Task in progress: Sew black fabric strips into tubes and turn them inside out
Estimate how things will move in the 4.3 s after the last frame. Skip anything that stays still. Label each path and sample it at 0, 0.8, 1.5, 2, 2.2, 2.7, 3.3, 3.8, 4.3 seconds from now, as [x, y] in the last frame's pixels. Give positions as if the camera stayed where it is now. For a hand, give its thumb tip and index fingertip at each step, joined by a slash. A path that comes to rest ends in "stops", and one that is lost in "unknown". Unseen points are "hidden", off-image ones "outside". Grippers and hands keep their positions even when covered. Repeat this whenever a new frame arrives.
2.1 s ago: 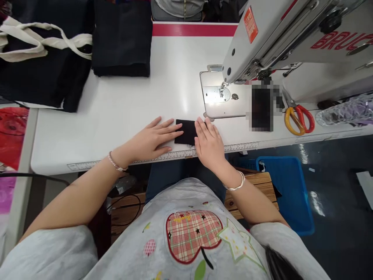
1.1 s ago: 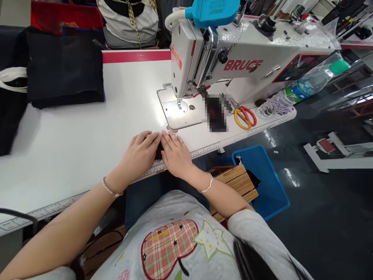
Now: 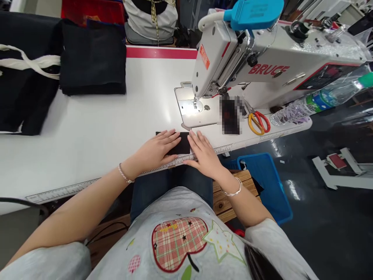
left hand: [178, 155]/[182, 138] [179, 148]/[184, 145] [180, 148]/[187, 136] [179, 149]/[190, 137] [179, 149]/[190, 137] [179, 148]/[184, 121] [166, 150]/[171, 131] [164, 150]/[169, 134] [164, 158]/[171, 144]
right hand: [184, 161]/[186, 137] [183, 144]/[182, 141] [185, 148]/[185, 136] [184, 158]/[185, 146] [185, 162]/[185, 150] [180, 140]/[175, 127] [166, 145]/[168, 129] stops

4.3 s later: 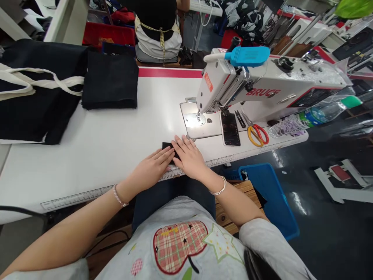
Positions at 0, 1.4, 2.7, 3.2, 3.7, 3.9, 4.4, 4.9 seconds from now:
left hand: [170, 168]/[176, 154] [169, 163]/[172, 157] [166, 159]/[174, 145] [164, 161]/[170, 152] [161, 162]/[170, 152] [161, 166]/[170, 156] [171, 167]/[179, 161] [172, 167]/[177, 161]
right hand: [173, 157]/[172, 142] [175, 170]/[173, 157] [175, 170]/[174, 157] [175, 171]/[174, 157] [176, 171]/[174, 156] [177, 171]/[174, 156] [177, 170]/[173, 155] [178, 166]/[173, 156]

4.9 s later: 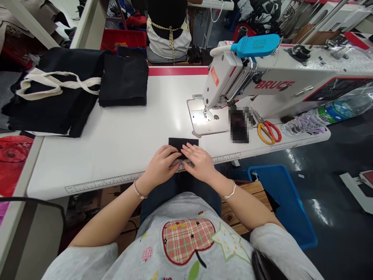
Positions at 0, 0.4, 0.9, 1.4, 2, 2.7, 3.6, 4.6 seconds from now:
scissors with red and yellow handles: [266, 128] [266, 128] [264, 128] [242, 178] [200, 186] [197, 185] [198, 188] [197, 183]
left hand: [178, 161]/[183, 155] [170, 163]/[183, 155] [177, 164]/[185, 154] [185, 164]/[187, 151] stops
right hand: [184, 160]/[179, 151] [198, 157]/[191, 148] [267, 138]/[269, 133] [230, 178]/[221, 185] [193, 180]/[197, 192] [191, 177]/[194, 190] [195, 181]/[192, 195] [191, 173]/[193, 188]

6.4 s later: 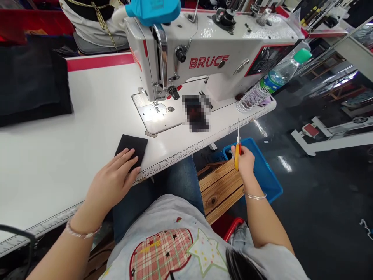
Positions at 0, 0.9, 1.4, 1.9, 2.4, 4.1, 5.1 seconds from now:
small folded black fabric piece: [129, 153] [144, 150] [137, 149] [132, 149] [131, 148] [137, 148] [136, 149]
scissors with red and yellow handles: [238, 150] [223, 113] stops
left hand: [138, 170]/[140, 158] [141, 168]/[156, 154] unknown
right hand: [231, 140]/[239, 148] [225, 156]/[223, 151] [209, 182]/[211, 176] [200, 171]/[195, 168] [110, 176]/[109, 143] [144, 150]/[145, 131] [204, 169]/[203, 163]

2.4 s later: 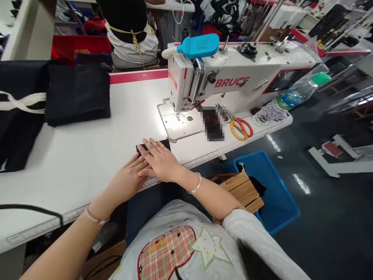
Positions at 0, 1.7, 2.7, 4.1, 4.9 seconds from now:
left hand: [151, 176]/[158, 160] [146, 157]/[160, 146] [151, 159]/[162, 148] stops
right hand: [136, 175]/[138, 146] [165, 154]/[166, 137] [216, 178]/[215, 172] [193, 187]/[191, 184] [220, 173]/[223, 167]

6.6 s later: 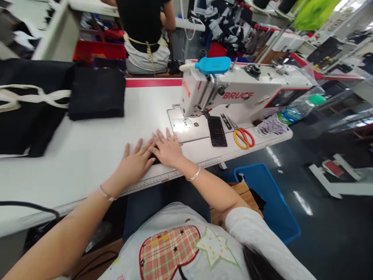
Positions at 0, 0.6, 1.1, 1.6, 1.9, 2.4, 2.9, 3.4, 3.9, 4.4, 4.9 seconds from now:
small folded black fabric piece: [155, 156] [157, 153] [160, 153] [162, 153] [162, 153] [159, 154] [159, 154] [159, 154] [152, 155] [152, 156] [157, 153]
left hand: [153, 159]/[156, 143] [145, 166]/[152, 162] [168, 155]/[171, 142] [168, 157]/[172, 143] [167, 158]/[174, 144] [168, 159]/[174, 147] [168, 159]/[176, 147] [168, 160]/[174, 146] [148, 158]/[153, 143] [148, 160]/[153, 143] [150, 169]/[157, 158]
right hand: [152, 147]/[153, 133] [167, 158]/[161, 151] [168, 159]/[165, 149] [168, 159]/[170, 145] [170, 161]/[170, 148] [171, 168]/[170, 158] [172, 172]/[169, 160] [162, 153]/[164, 138] [146, 157]/[151, 140] [148, 157]/[151, 141] [160, 166]/[153, 158]

